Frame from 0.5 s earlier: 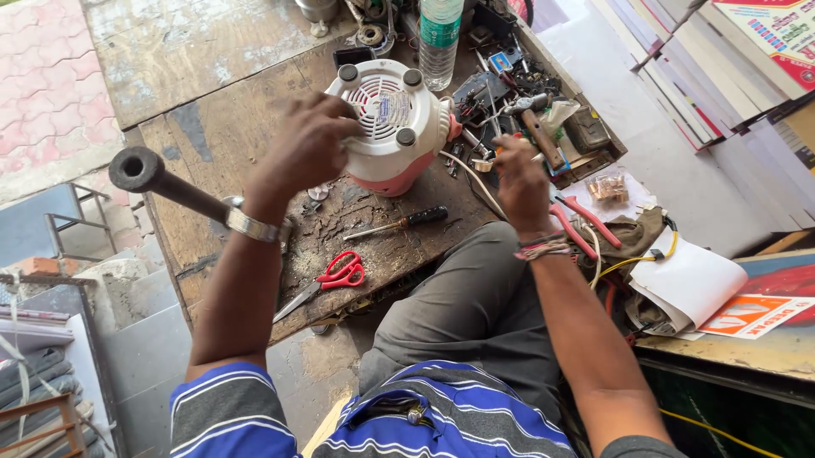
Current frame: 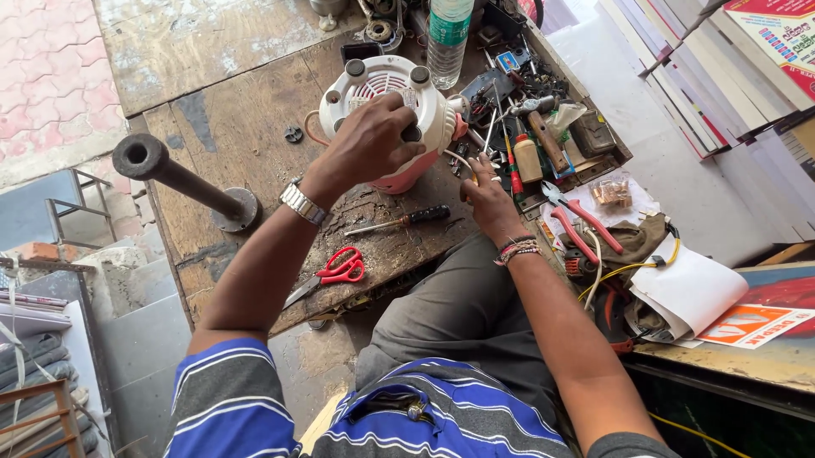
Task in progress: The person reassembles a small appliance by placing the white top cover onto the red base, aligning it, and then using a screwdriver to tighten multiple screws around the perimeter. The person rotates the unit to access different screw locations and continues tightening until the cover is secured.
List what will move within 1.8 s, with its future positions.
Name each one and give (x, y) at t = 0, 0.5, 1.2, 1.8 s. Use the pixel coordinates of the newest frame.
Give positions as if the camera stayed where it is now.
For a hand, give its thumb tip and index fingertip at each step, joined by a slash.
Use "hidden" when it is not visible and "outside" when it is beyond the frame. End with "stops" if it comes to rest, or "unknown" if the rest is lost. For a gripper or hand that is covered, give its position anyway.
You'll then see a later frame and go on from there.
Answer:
pink and white mixer grinder base: (387, 123) (386, 121) (341, 122) (398, 150)
yellow-handled screwdriver: (480, 163) (471, 173) (462, 182) hidden
left hand: (423, 152)/(403, 132) (426, 161)/(411, 123) (329, 115)/(300, 92) (363, 146)/(338, 109)
right hand: (473, 187)/(461, 184) (464, 186)/(449, 173) (393, 166)/(390, 151) (443, 177)/(451, 159)

